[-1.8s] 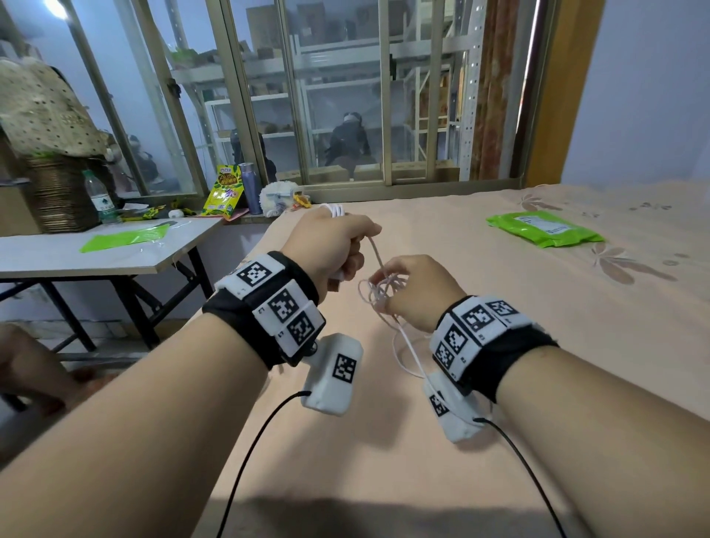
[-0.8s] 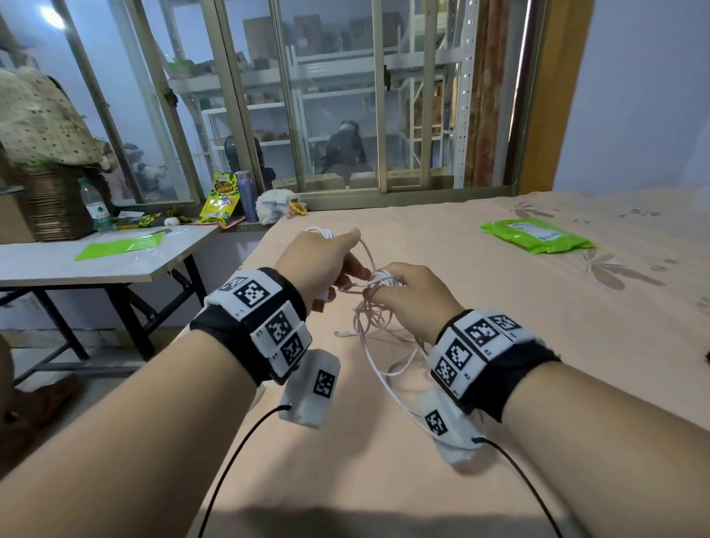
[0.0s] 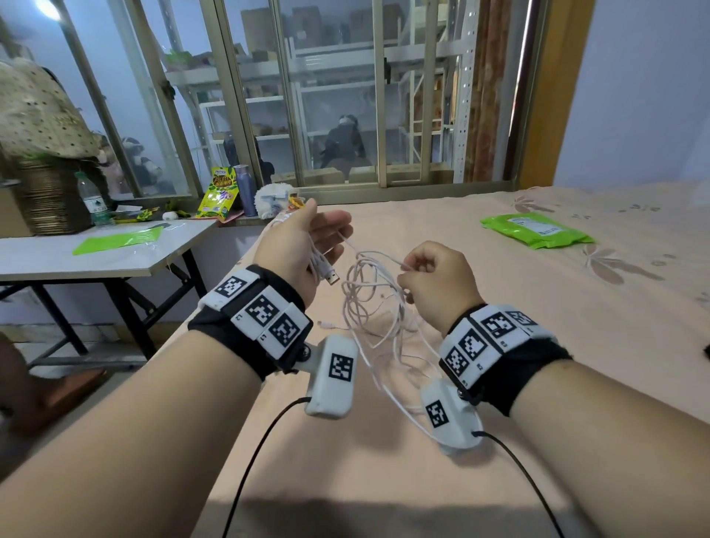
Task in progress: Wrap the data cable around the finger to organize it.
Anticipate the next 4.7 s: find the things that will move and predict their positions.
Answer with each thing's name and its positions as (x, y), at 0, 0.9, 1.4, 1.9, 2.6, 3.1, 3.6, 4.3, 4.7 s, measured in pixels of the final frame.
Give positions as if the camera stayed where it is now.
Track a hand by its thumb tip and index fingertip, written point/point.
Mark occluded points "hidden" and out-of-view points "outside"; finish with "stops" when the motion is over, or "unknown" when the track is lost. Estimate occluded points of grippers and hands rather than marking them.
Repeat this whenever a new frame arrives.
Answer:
white data cable: (368, 291) (367, 294) (393, 307) (394, 329) (380, 346) (378, 351) (380, 347) (392, 324) (362, 254)
left hand: (313, 204)/(348, 219) (320, 209)/(331, 230) (322, 221)/(309, 237) (280, 180)/(272, 196) (308, 188)/(309, 215) (366, 190)/(367, 222) (352, 216)/(356, 261) (384, 250)/(338, 277) (363, 166)/(374, 182)
right hand: (400, 278)/(404, 275) (377, 258)/(383, 277) (435, 256)/(413, 237) (406, 305)/(371, 294) (338, 251)/(335, 266) (353, 262)/(353, 295) (343, 306)/(363, 314) (349, 253)/(379, 282) (369, 317)/(356, 282)

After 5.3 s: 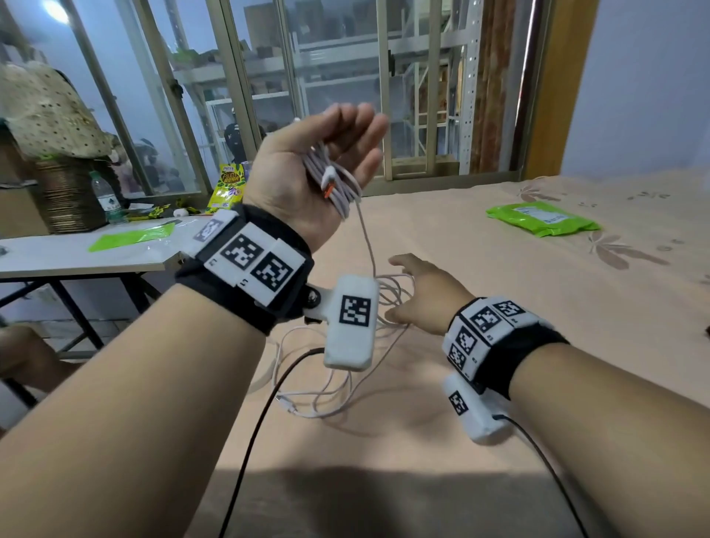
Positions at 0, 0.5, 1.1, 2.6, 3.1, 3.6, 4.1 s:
white data cable: (372, 266) (368, 248) (388, 306) (383, 302) (371, 283) (373, 294) (363, 290)
left hand: (341, 112)/(352, 111) (341, 108)/(358, 109) (342, 156)/(358, 163) (389, 233)/(369, 269) (343, 170)/(357, 165) (363, 261)/(360, 271) (356, 271)/(353, 284)
right hand: (387, 313)/(389, 261) (366, 265)/(370, 289) (377, 253)/(370, 270) (381, 243)/(373, 247) (390, 299)/(354, 277) (390, 278)/(367, 268) (378, 286)/(365, 253)

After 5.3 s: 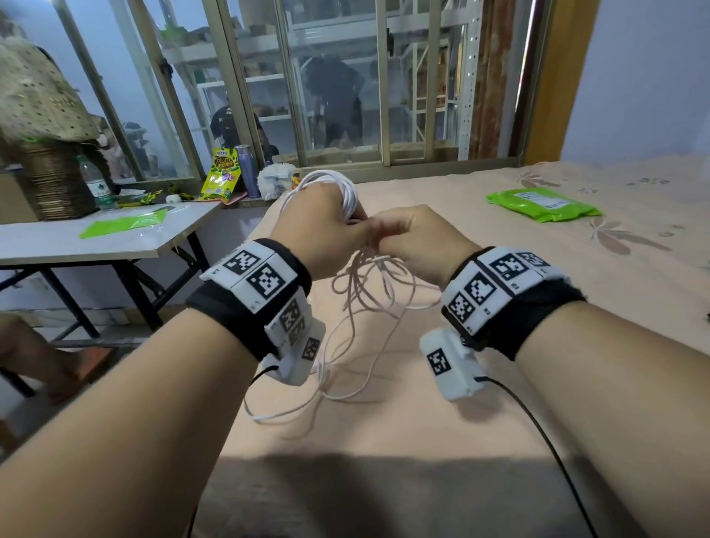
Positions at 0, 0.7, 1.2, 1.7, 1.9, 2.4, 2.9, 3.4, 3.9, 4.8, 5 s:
white data cable: (361, 280) (354, 237) (362, 256) (344, 267) (331, 279) (338, 236) (331, 220) (386, 322) (331, 232) (355, 271) (329, 271)
left hand: (387, 215)/(368, 238) (343, 143)/(338, 171) (338, 165)/(337, 193) (315, 150)/(316, 177) (332, 158)/(330, 185) (373, 196)/(361, 244) (351, 202)/(347, 149) (361, 214)/(356, 269) (366, 206)/(352, 239) (352, 243)/(355, 255) (369, 243)/(359, 274)
right hand: (381, 252)/(355, 239) (426, 251)/(401, 217) (375, 217)/(377, 235) (438, 239)/(422, 226) (358, 213)/(345, 203) (362, 189)/(365, 220) (333, 242)/(344, 284) (358, 227)/(367, 238) (378, 204)/(390, 246) (374, 257)/(359, 252) (386, 241)/(373, 242)

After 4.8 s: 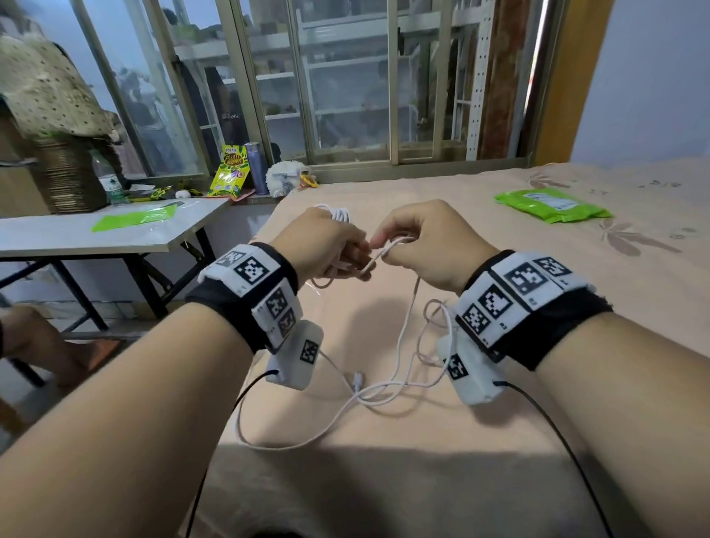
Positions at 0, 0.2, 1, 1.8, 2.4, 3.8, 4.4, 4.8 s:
white data cable: (366, 266) (341, 266) (358, 263) (337, 230) (346, 219) (364, 267) (361, 273) (349, 219)
left hand: (363, 239)/(367, 251) (381, 238)/(371, 269) (388, 216)/(386, 300) (347, 135)/(374, 168) (370, 219)/(354, 252) (383, 201)/(379, 282) (398, 254)/(376, 290) (379, 225)/(359, 259)
right hand: (385, 252)/(372, 247) (398, 237)/(385, 238) (396, 183)/(395, 211) (398, 224)/(402, 243) (362, 255)/(371, 266) (368, 231)/(375, 243) (387, 239)/(398, 227) (383, 229)/(401, 248)

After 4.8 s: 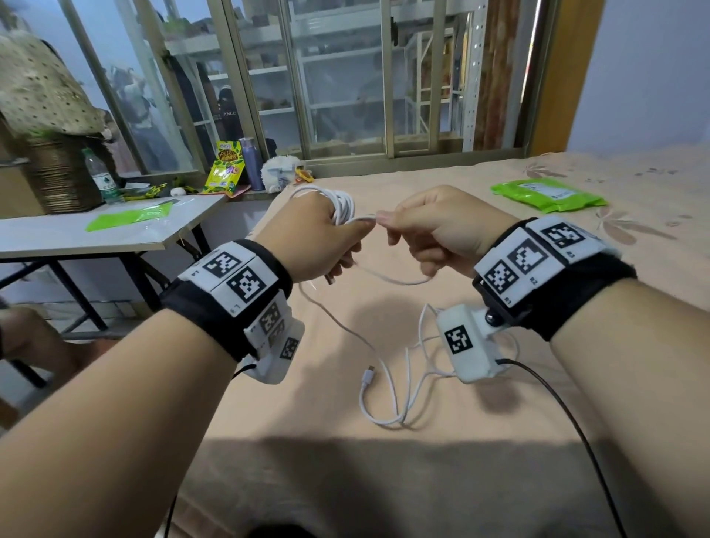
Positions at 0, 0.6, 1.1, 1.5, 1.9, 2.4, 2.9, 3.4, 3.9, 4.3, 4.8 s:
white data cable: (342, 211) (345, 231) (341, 206) (337, 283) (346, 251) (336, 219) (340, 213) (357, 179) (364, 244) (352, 256) (338, 250)
left hand: (372, 216)/(352, 251) (385, 207)/(374, 236) (364, 182)/(362, 145) (376, 191)/(363, 262) (386, 222)/(357, 268) (346, 134)/(371, 177) (351, 157)/(368, 177) (398, 180)/(365, 216) (398, 201)/(376, 255) (398, 218)/(378, 285) (387, 228)/(385, 252)
right hand: (376, 220)/(394, 240) (377, 181)/(385, 220) (346, 255)/(354, 280) (360, 246)/(366, 260) (366, 202)/(382, 199) (363, 228)/(368, 251) (345, 258)/(355, 281) (356, 258)/(370, 262) (379, 243)/(396, 244) (376, 201)/(391, 203) (370, 188)/(365, 230)

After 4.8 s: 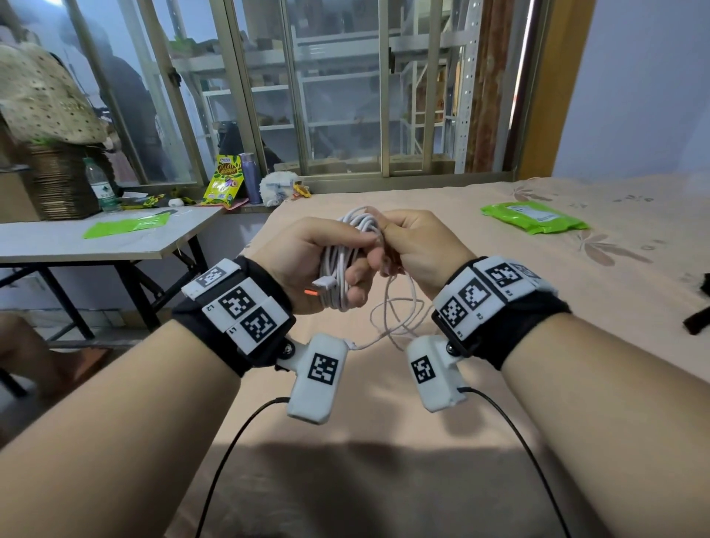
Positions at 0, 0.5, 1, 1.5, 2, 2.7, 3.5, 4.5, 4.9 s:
white data cable: (338, 264) (341, 256) (346, 237) (335, 222) (340, 264) (348, 235) (328, 259) (311, 251) (300, 254)
left hand: (385, 245)/(383, 266) (375, 214)/(385, 238) (352, 178)/(394, 180) (349, 183)/(357, 178) (369, 238)/(367, 278) (342, 174)/(329, 204) (346, 183)/(336, 215) (315, 174)/(309, 207) (300, 175)/(295, 208)
right hand: (368, 208)/(363, 246) (368, 231)/(357, 242) (367, 244)/(362, 259) (339, 286)/(350, 301) (359, 247)/(376, 251) (416, 261)/(405, 265) (350, 245)/(355, 227) (343, 263)/(316, 236) (366, 239)/(351, 263)

